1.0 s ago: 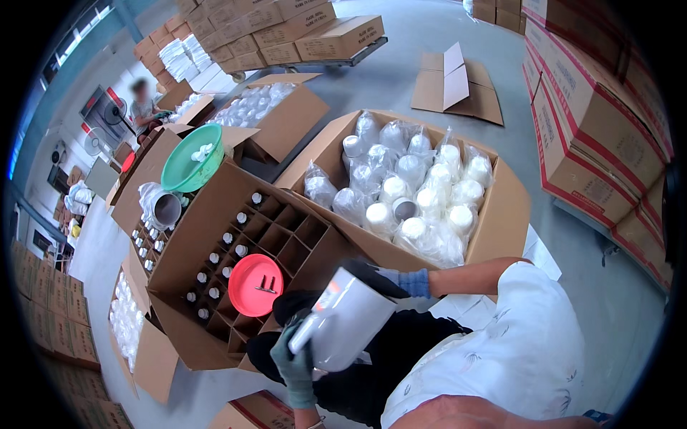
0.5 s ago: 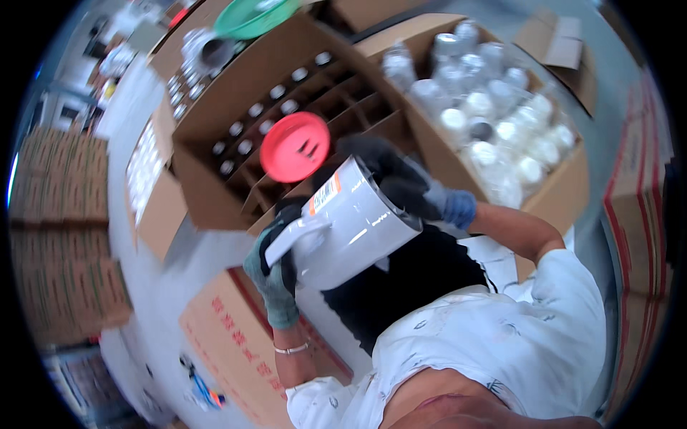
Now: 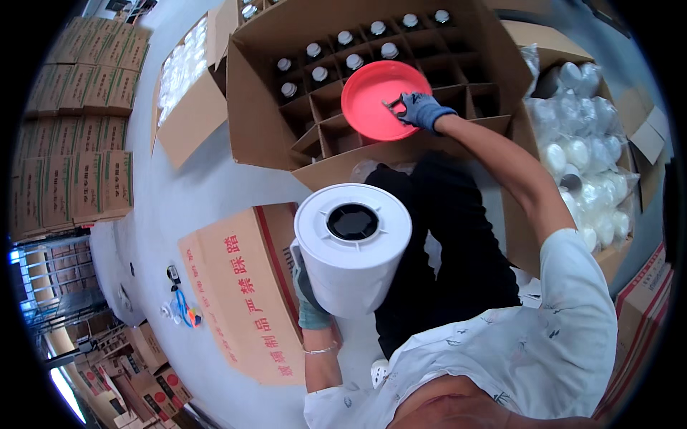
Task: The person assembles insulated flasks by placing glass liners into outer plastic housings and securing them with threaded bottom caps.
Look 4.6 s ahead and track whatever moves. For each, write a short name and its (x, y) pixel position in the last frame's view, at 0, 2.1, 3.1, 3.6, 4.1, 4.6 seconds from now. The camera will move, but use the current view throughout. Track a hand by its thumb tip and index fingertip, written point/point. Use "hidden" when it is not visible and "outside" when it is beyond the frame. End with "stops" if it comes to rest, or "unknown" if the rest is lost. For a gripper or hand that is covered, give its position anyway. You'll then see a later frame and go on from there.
white flask with handle: (350, 252) (370, 252) (373, 254) (354, 253) (319, 262) (404, 186)
metal T-shaped wrench: (395, 106) (419, 268) (437, 294) (393, 257) (428, 96) (428, 96)
white cup lid: (571, 183) (571, 183) (571, 183) (571, 183) (571, 183) (567, 154)
left hand: (298, 260)/(308, 244) (316, 238)/(329, 228) (320, 245)/(333, 232) (297, 273)/(299, 259) (322, 302)/(309, 280) (427, 255)/(416, 235)
right hand: (393, 117)/(400, 104) (432, 251)/(400, 249) (431, 265)/(402, 270) (385, 211)/(366, 191) (437, 109)/(437, 99) (573, 150)/(584, 140)

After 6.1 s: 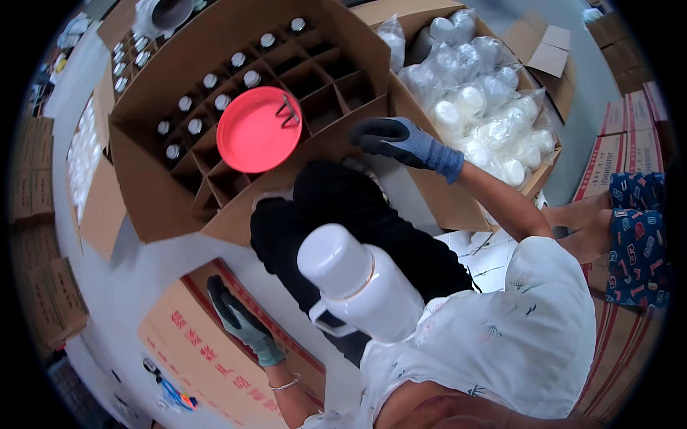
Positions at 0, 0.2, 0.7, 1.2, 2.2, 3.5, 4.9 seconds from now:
white flask with handle: (374, 297) (374, 297) (374, 297) (374, 297) (374, 297) (397, 283) (414, 36)
white cup lid: (334, 261) (334, 261) (334, 261) (334, 261) (334, 261) (370, 251) (419, 28)
clear plastic bag: hidden (290, 196) (290, 196) (366, 115) (268, 130) (381, 257) (414, 33)
clear plastic bag: hidden hidden hidden (392, 179) (367, 145) (358, 114) (358, 114)
left hand: (226, 297)/(212, 282) (252, 245)/(253, 232) (237, 286)/(238, 278) (206, 179)/(213, 164) (237, 145)/(244, 130) (488, 326)/(478, 311) (382, 186)/(377, 170)
right hand: (364, 151)/(352, 142) (396, 128)/(387, 125) (364, 257)/(364, 248) (403, 84)/(392, 80) (317, 119)/(318, 64) (428, 308)/(427, 249) (432, 50)/(427, 48)

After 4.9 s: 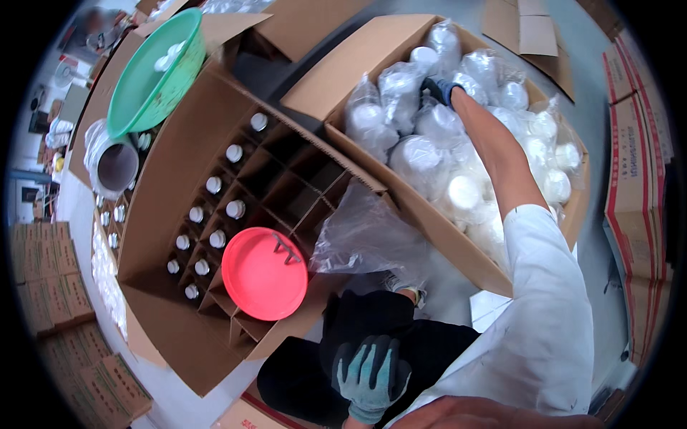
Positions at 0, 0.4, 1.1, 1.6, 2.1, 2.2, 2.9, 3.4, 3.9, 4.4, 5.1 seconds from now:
white flask with handle: (423, 73) (422, 49) (425, 421) (416, 419) (407, 410) (398, 404) (315, 423) (401, 420) (403, 423) (405, 408) (397, 407)
white cup lid: (424, 59) (436, 13) (448, 355) (411, 357) (363, 425) (331, 393) (240, 265) stops
left hand: (399, 358)/(391, 343) (382, 354)/(374, 340) outside outside (371, 416)/(358, 403) (369, 417)/(355, 403) outside outside/(336, 422) (347, 423)/(346, 399) (316, 424)/(328, 414) outside/(276, 402)
right hand: (415, 94)/(409, 92) (425, 54)/(421, 48) (426, 409)/(424, 403) (402, 401)/(394, 364) outside outside (377, 417)/(340, 399) outside/(377, 427) outside (421, 407)/(401, 405) (294, 408)/(251, 394)

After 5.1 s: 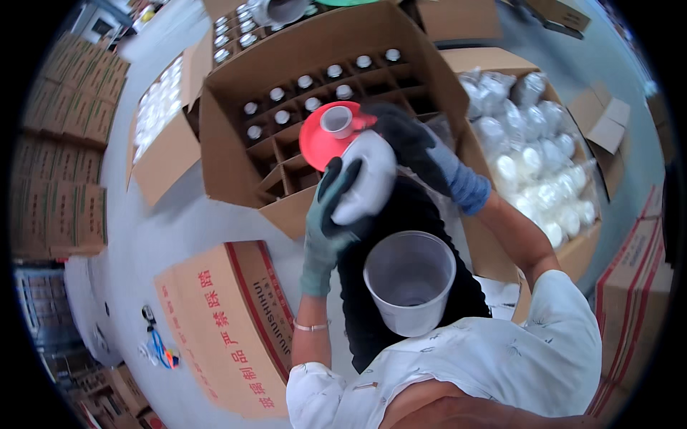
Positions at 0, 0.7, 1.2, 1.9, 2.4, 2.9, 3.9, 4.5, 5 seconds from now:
white flask with handle: (410, 283) (410, 283) (410, 283) (410, 283) (412, 282) (362, 331) (343, 285) (393, 299) (395, 292)
white threaded bottom cap: (365, 177) (303, 148) (334, 163) (339, 159) (343, 156) (343, 156) (343, 156) (343, 156) (340, 145)
silver glass liner: (343, 92) (343, 92) (343, 96) (356, 134) (371, 220) (376, 232) (383, 249) (398, 286) (392, 283)
left hand: (349, 214)/(347, 173) (320, 171)/(304, 149) (342, 171)/(324, 148) (359, 172)/(303, 116) (338, 229)/(279, 164) (338, 322)/(308, 300) (321, 304)/(303, 286) (391, 301)/(387, 274) (375, 260)/(360, 235)
right hand: (376, 167)/(365, 127) (350, 121)/(357, 124) (340, 98)/(339, 83) (411, 148)/(406, 129) (421, 205)/(404, 196) (412, 348)/(391, 311) (379, 322)/(357, 242) (410, 197)/(405, 182) (352, 152)/(347, 134)

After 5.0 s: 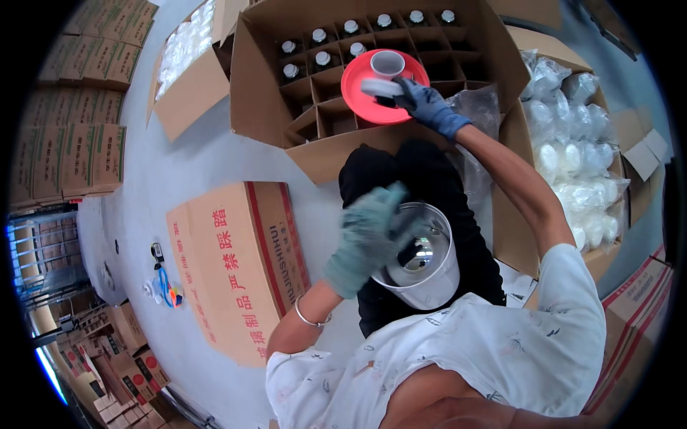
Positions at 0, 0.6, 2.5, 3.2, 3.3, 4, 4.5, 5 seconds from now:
white flask with handle: (419, 260) (419, 260) (419, 260) (439, 283) (441, 285) (461, 289) (477, 261) (462, 290)
white threaded bottom cap: (383, 90) (387, 131) (458, 217) (437, 251) (438, 254) (512, 276) (521, 255) (509, 277)
left hand: (412, 220)/(400, 189) (350, 154)/(394, 118) (441, 275)/(487, 256) (429, 301)/(438, 248) (431, 297)/(428, 241) (423, 270)/(427, 258) (433, 267)/(448, 236) (410, 269)/(417, 257)
right hand: (396, 100)/(393, 81) (415, 148)/(391, 112) (463, 156)/(426, 154) (414, 225)/(401, 205) (418, 236)/(398, 220) (510, 259)/(507, 228) (521, 225)/(503, 199) (501, 289)/(478, 249)

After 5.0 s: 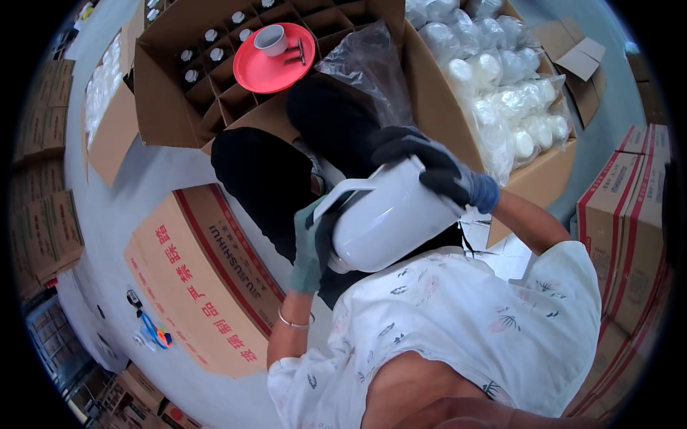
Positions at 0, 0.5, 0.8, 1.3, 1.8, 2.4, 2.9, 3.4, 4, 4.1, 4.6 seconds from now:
white flask with handle: (393, 217) (374, 206) (389, 153) (359, 163) (232, 37) (216, 22) outside (189, 15) (186, 125) (185, 125) (256, 85)
metal T-shaped wrench: (297, 53) (297, 53) (297, 53) (297, 53) hidden hidden hidden hidden (296, 54) (293, 59) (299, 31)
white threaded bottom cap: (438, 184) (421, 167) (443, 135) (410, 128) outside outside outside outside (142, 107) (148, 105) (296, 65)
silver glass liner: hidden hidden hidden hidden hidden hidden (237, 15) (273, 96) hidden hidden hidden
left hand: (330, 213)/(336, 200) (312, 200)/(318, 186) (342, 178)/(354, 149) (297, 152)/(302, 130) (217, 80)/(222, 63) (182, 74)/(186, 52) (189, 24)/outside (187, 82)/(209, 55) (199, 172)/(206, 156) (193, 174)/(200, 158) (210, 98)/(230, 87)
right hand: (420, 190)/(379, 159) (412, 149)/(382, 120) (420, 117)/(394, 114) (396, 108)/(373, 78) outside (321, 86)/(330, 15) (291, 132)/(265, 47) (316, 95)/(304, 62) (297, 61)/(293, 61) (294, 65)/(289, 64) (315, 9)/outside

